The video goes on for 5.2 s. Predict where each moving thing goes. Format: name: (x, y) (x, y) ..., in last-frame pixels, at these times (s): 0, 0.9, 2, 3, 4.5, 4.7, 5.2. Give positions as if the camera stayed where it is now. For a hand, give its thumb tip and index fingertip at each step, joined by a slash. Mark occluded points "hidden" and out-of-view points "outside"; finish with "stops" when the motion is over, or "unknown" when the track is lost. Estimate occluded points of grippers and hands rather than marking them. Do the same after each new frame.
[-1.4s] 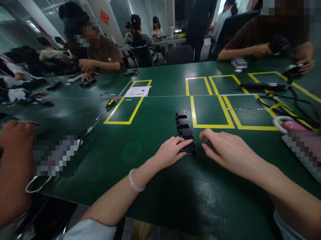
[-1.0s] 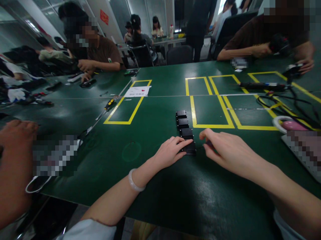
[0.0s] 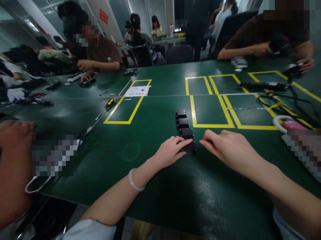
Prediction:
small dark screwdriver: (202, 145) (206, 141) (201, 145) (205, 140) stops
right hand: (202, 142)/(208, 143) (204, 143)/(205, 141) (199, 141)/(204, 143) (203, 141)/(202, 139) stops

